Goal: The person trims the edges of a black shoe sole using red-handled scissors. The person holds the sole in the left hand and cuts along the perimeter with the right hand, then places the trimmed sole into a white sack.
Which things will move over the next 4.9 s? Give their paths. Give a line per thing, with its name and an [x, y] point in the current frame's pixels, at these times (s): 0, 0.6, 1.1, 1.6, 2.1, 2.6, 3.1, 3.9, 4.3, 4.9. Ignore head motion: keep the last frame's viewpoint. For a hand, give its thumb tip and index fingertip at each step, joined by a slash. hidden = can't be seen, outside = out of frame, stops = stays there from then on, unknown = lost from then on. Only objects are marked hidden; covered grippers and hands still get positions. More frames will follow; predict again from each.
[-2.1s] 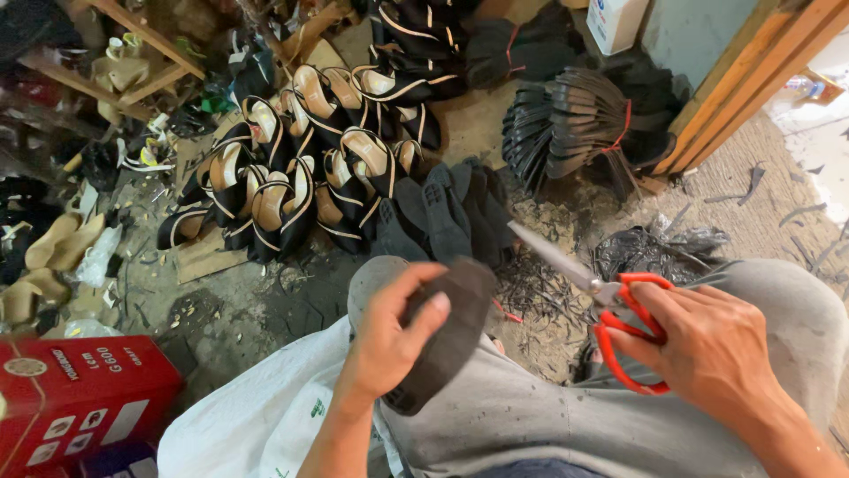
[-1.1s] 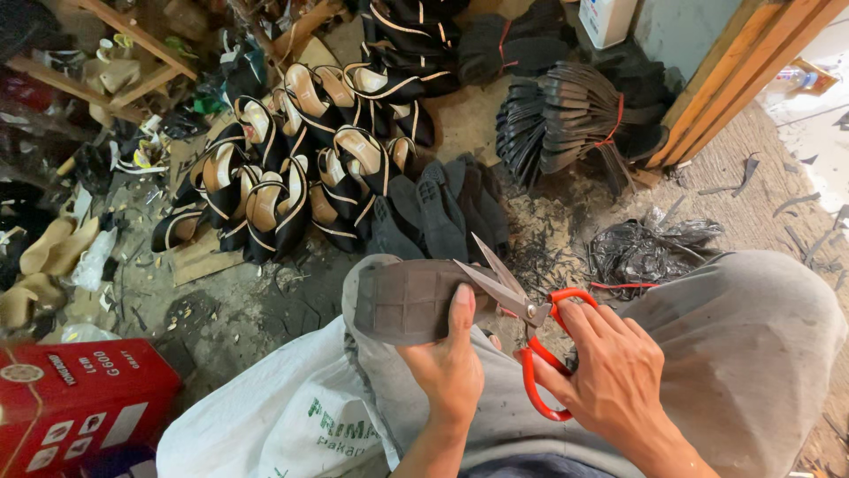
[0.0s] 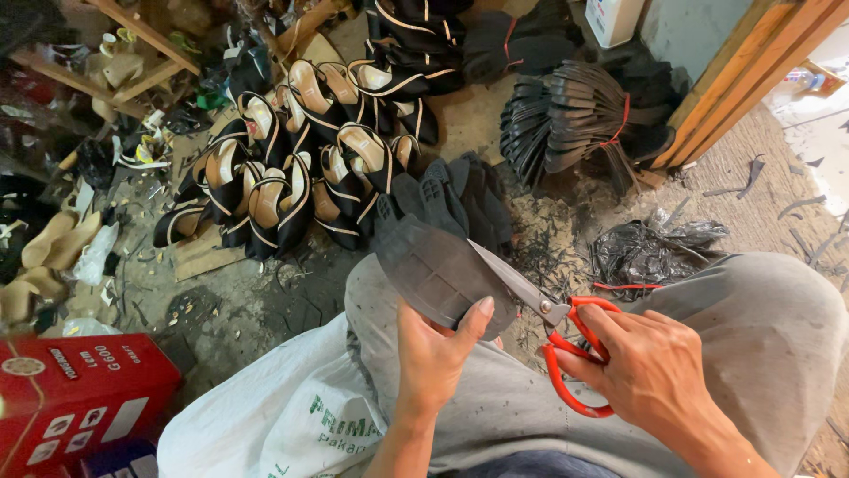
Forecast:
red-handled scissors: [552, 313] [576, 311] [572, 319] [572, 313] [574, 303] [633, 274] [674, 134] [550, 155] [573, 145] [612, 151]
black shoe sole: [442, 276] [440, 278] [445, 265] [484, 289] [477, 316] [441, 247] [405, 229] stops
white woven sack: [272, 406] [272, 406] [272, 406] [272, 406] [272, 406] [272, 406] [272, 406] [283, 425] [283, 424] [282, 431]
left hand: [488, 304]/[462, 270] [452, 286]/[438, 257] [477, 305]/[437, 252] [483, 298]/[459, 258] [482, 316]/[476, 272] [437, 213]/[426, 182] [401, 288]/[356, 269] [381, 334]/[348, 312] [236, 361]/[234, 355] [285, 350]/[265, 339]
right hand: [552, 357]/[580, 315] [565, 347]/[603, 326] [565, 356]/[602, 331] [564, 354]/[598, 320] [581, 347]/[609, 305] [624, 311]/[653, 293] [702, 151]/[651, 184] [535, 124]/[531, 147] [563, 110]/[552, 136] [607, 115]/[595, 144]

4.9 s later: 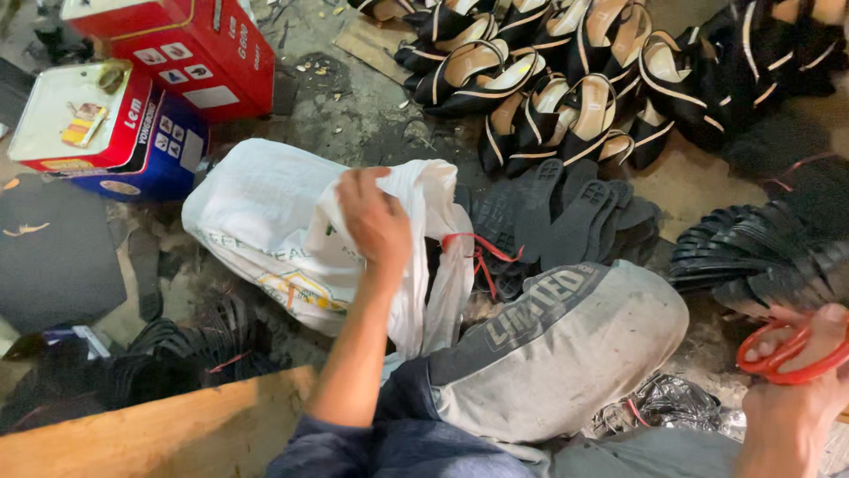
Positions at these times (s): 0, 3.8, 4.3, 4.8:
red-handled scissors: [789, 348] hidden hidden [729, 377]
white woven sack: [325, 246] [349, 215] stops
tied bundle of black soles: [206, 348] [186, 284] [171, 231] [330, 64]
left hand: [384, 195]/[385, 172] [197, 358]/[142, 355] [171, 266]/[19, 287] [324, 94]/[310, 101]

